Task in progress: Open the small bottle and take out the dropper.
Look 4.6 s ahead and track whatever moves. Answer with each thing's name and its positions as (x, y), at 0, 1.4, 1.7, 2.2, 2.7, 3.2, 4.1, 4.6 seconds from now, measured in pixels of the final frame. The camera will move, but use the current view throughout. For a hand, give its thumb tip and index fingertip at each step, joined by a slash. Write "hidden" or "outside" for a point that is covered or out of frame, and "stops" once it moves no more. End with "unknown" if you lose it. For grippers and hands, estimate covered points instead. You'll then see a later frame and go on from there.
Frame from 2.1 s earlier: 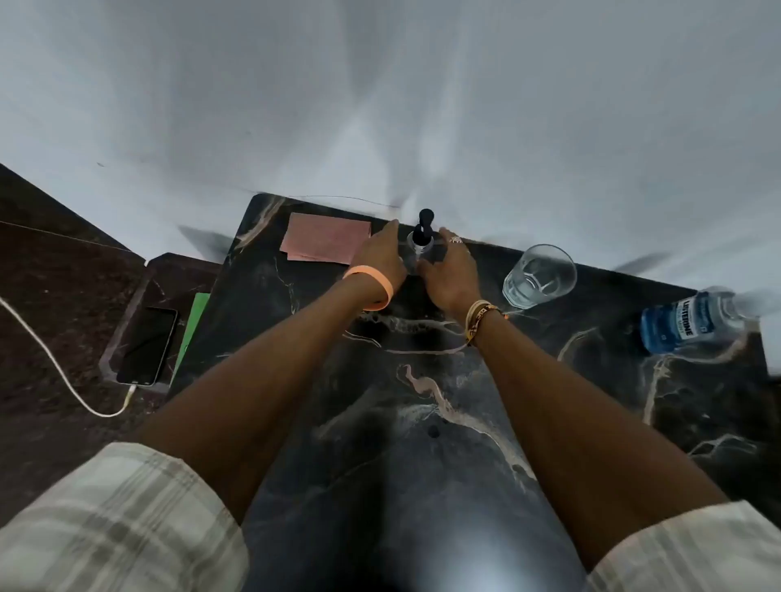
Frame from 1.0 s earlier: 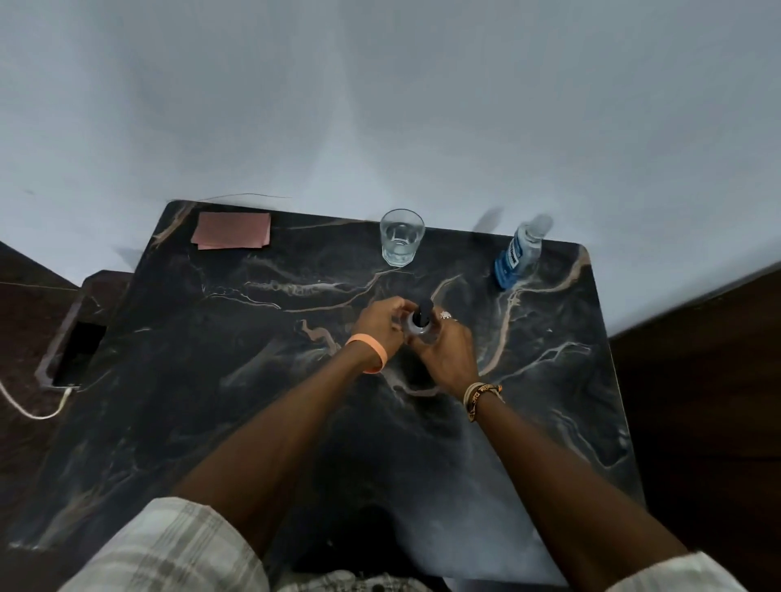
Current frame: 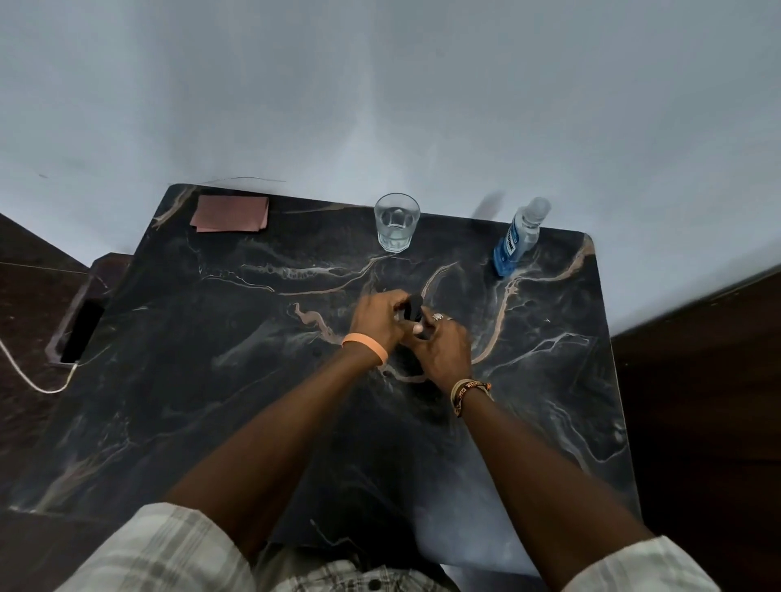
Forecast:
left hand: (418, 329)/(413, 316) (424, 332)/(421, 296) (424, 332)/(417, 306) (422, 332)/(410, 312) (425, 330)/(419, 293) (423, 333)/(417, 295) (424, 331)/(419, 304) (421, 330)/(419, 312)
right hand: (399, 326)/(413, 321) (401, 330)/(410, 327) (401, 330)/(413, 330) (400, 328)/(414, 327) (401, 328)/(414, 333) (401, 329)/(413, 333) stops

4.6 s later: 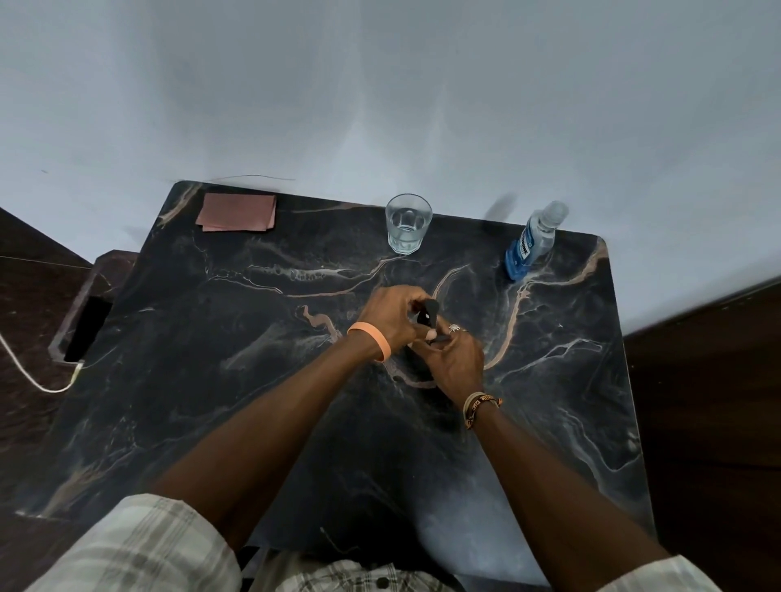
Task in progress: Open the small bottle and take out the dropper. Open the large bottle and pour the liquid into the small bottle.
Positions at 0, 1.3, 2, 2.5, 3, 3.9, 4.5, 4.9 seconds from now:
black pump dropper with white tube: (428, 314) (379, 262) (271, 314) (263, 320) (274, 326) stops
large bottle of blue mouthwash: (531, 247) (531, 247) (531, 247) (531, 247) (531, 247) (533, 244) (584, 331) (565, 378)
translucent white bottle cap: (554, 214) (554, 214) (554, 214) (554, 214) (554, 214) (550, 215) (615, 313) (594, 363)
left hand: (434, 336)/(432, 319) (399, 284)/(382, 258) (273, 328)/(256, 306) (279, 337)/(266, 304) (309, 254)/(292, 247) (512, 251)/(534, 244) (561, 320)/(585, 290) (538, 374)/(574, 340)
right hand: (412, 338)/(422, 345) (395, 298)/(401, 267) (275, 333)/(265, 307) (287, 336)/(272, 324) (404, 248)/(395, 224) (520, 241)/(542, 229) (579, 333)/(600, 315) (560, 383)/(589, 361)

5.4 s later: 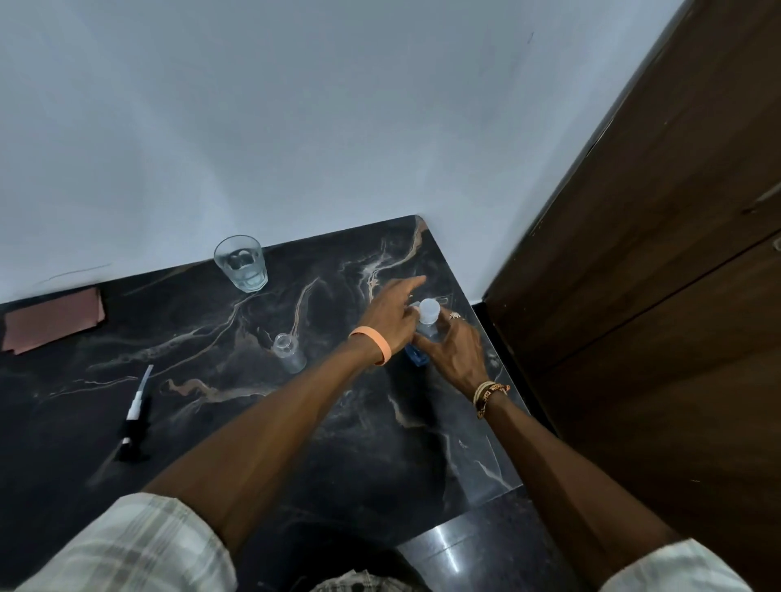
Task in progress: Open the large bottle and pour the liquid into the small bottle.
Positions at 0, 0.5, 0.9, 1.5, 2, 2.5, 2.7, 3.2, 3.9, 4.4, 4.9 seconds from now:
left hand: (409, 312)/(421, 278) (434, 315)/(437, 297) (431, 318)/(437, 297) (433, 331)/(444, 310) (435, 328)/(442, 303) (432, 335)/(441, 305) (435, 334)/(442, 298) (434, 333)/(440, 298) (430, 326)/(436, 296) stops
right hand: (409, 334)/(425, 318) (412, 332)/(424, 332) (409, 331)/(424, 334) (414, 330)/(426, 339) (411, 330)/(426, 341) (412, 332)/(427, 342) (415, 331)/(425, 340) (417, 332)/(428, 343) (408, 331)/(427, 342) (418, 328)/(429, 340) (416, 330)/(425, 336)

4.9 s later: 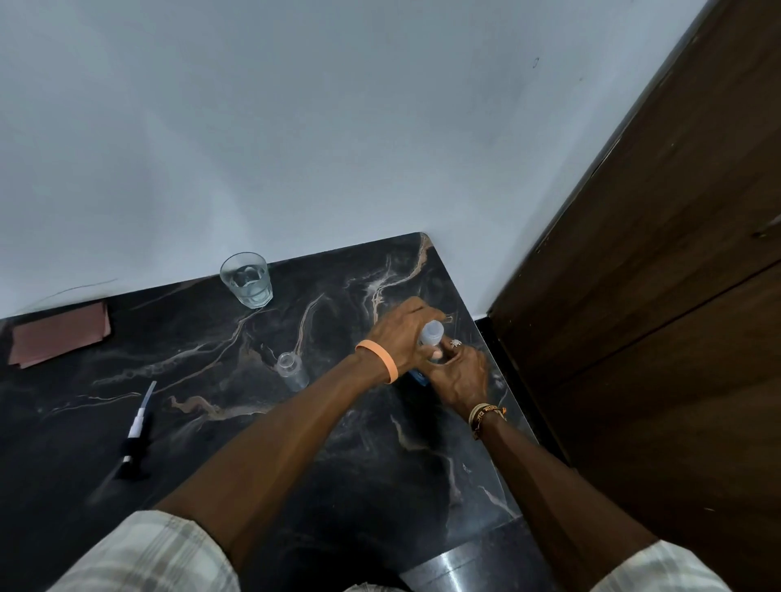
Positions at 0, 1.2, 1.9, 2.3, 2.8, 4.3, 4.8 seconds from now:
small clear bottle: (292, 371) (292, 371) (292, 371) (292, 371) (292, 371) (291, 371) (275, 303)
translucent white bottle cap: (432, 332) (431, 330) (431, 327) (430, 319) (372, 401) (355, 467) (355, 467)
left hand: (439, 351)/(440, 312) (437, 346)/(436, 322) (439, 343)/(430, 320) (443, 333)/(429, 312) (383, 415)/(375, 392) (292, 388)/(290, 362) (289, 318)/(279, 295)
right hand: (420, 351)/(429, 357) (413, 353)/(427, 353) (409, 353)/(425, 341) (409, 357)/(429, 347) (390, 426)/(386, 399) (296, 381)/(289, 360) (268, 317)/(272, 295)

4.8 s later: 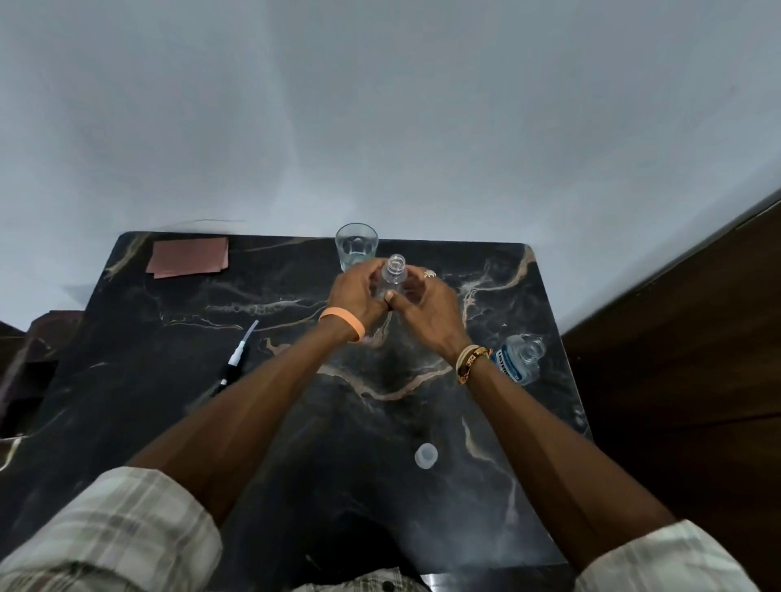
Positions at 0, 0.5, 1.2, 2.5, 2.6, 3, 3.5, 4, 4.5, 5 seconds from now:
small clear bottle: (392, 280) (407, 256) (410, 284) (416, 201) (417, 202) (421, 205) (422, 207) (419, 208) stops
large bottle of blue mouthwash: (517, 360) (517, 360) (515, 365) (488, 170) (490, 170) stops
left hand: (398, 297)/(395, 272) (420, 280)/(399, 246) (422, 306)/(402, 276) (434, 224)/(401, 182) (434, 225)/(403, 183) (437, 229)/(407, 186) (438, 233)/(408, 188) (436, 235)/(408, 190) (433, 237)/(406, 190) (428, 236)/(402, 190)
right hand: (386, 291)/(392, 271) (441, 265)/(497, 219) (491, 373)/(522, 356) (497, 188)/(496, 138) (500, 189)/(500, 139) (507, 185)/(505, 133) (513, 183)/(507, 132) (515, 188)/(508, 137) stops

